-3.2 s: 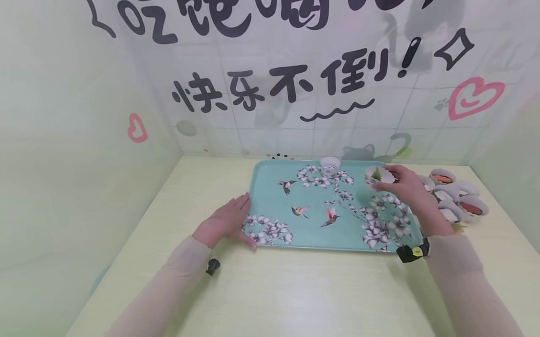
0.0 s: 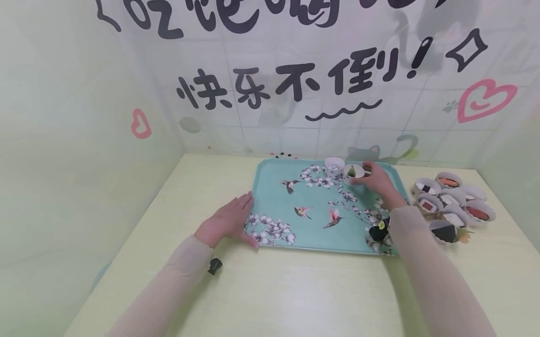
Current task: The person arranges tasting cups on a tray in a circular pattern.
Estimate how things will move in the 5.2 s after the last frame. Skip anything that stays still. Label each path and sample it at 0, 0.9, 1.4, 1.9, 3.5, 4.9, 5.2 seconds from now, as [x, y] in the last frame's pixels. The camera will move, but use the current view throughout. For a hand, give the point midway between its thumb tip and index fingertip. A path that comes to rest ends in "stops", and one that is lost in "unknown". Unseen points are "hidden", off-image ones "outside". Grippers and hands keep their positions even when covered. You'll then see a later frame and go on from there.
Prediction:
right hand: [349, 171] [371, 170] [380, 174] [392, 182] [445, 212] [455, 232] [453, 232]

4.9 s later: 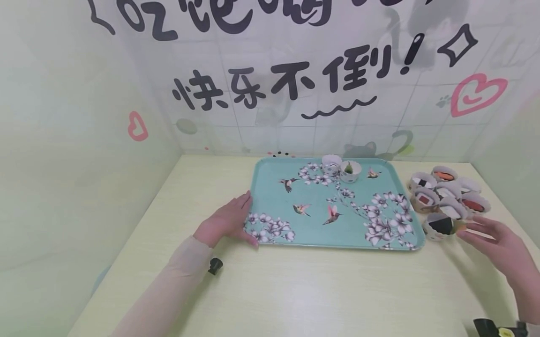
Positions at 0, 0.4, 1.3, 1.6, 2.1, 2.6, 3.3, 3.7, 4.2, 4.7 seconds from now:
tasting cup with black seaweed shrimp roll: [440, 227] [440, 227] [438, 225] [439, 225] [440, 218] [434, 206] [416, 195] [406, 191] [395, 188] [386, 184]
right hand: [452, 225] [449, 226] [437, 224] [437, 223] [438, 215] [431, 204] [412, 192] [400, 187] [390, 183] [381, 181]

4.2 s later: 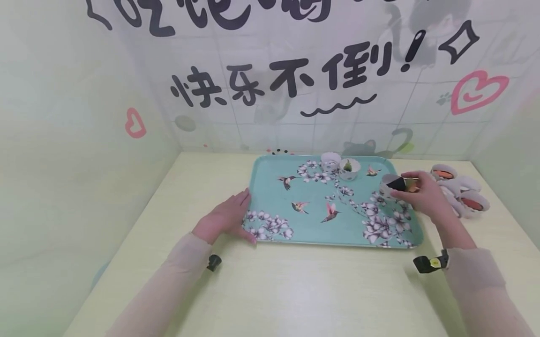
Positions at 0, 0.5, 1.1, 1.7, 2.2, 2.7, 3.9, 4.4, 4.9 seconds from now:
tasting cup with black seaweed shrimp roll: [394, 186] [385, 183] [374, 181] [365, 180] stops
right hand: [389, 182] [380, 179] [369, 177] [361, 178] [360, 177] [360, 176] [384, 176] [400, 179] [428, 187]

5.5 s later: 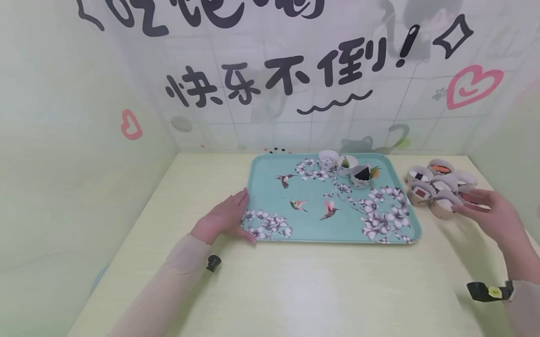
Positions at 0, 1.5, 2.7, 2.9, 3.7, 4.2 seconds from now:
tasting cup with white sushi: [445, 205] [445, 206] [440, 210] [436, 209] [408, 199] [389, 196]
right hand: [449, 198] [439, 202] [436, 209] [430, 207] [399, 196] [380, 194]

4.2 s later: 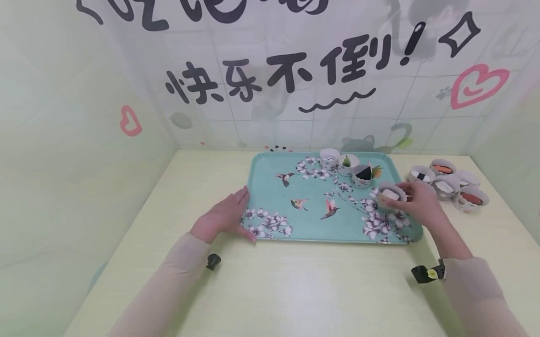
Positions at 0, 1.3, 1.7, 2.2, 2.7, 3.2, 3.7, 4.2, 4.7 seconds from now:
tasting cup with white sushi: [391, 197] [369, 192] stops
right hand: [381, 194] [363, 188] [363, 188] [373, 186] [390, 186] [409, 189] [424, 190] [443, 194] [455, 193]

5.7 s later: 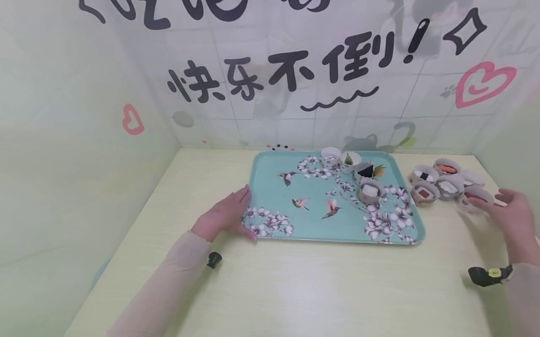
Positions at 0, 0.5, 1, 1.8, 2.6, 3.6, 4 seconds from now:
tasting cup with red sushi: [476, 198] [475, 199] [476, 201] [476, 204] [475, 207] [451, 207] [437, 205]
right hand: [480, 193] [473, 196] [474, 199] [476, 202] [475, 204] [446, 204] [431, 203]

